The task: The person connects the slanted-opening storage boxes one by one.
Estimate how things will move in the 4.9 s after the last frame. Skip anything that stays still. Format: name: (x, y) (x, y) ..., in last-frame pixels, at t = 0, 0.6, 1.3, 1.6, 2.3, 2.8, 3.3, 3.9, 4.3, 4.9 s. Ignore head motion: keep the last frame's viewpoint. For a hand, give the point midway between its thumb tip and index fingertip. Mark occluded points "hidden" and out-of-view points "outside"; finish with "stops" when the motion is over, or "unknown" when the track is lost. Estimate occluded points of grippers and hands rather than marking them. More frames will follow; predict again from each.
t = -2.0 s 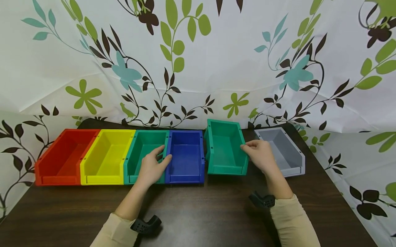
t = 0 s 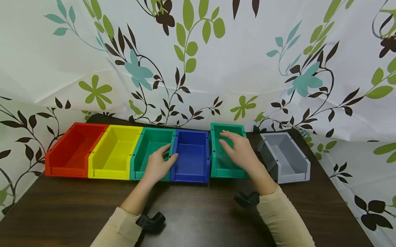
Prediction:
green plastic storage bin: (230, 151) (230, 151) (229, 152) (229, 153) (227, 157) stops
gray plastic storage bin: (284, 157) (284, 157) (284, 157) (284, 157) (284, 157) (284, 157) (284, 157) (284, 156) (283, 157) (268, 152)
left hand: (171, 150) (172, 150) (172, 150) (172, 150) (171, 150) (171, 150) (167, 149) (193, 148) (205, 152) (205, 152)
right hand: (219, 138) (209, 139) (208, 141) (208, 142) (207, 146) (214, 144) (266, 138) (297, 145) (303, 153) (285, 153)

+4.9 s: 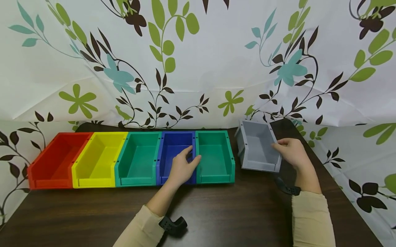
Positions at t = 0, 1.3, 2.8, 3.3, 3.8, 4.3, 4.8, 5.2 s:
gray plastic storage bin: (259, 146) (254, 149) (254, 149) (253, 150) (252, 151) (251, 152) (251, 154) (249, 155)
right hand: (275, 146) (270, 147) (235, 140) (234, 141) (233, 142) (232, 144) (232, 145) (230, 147)

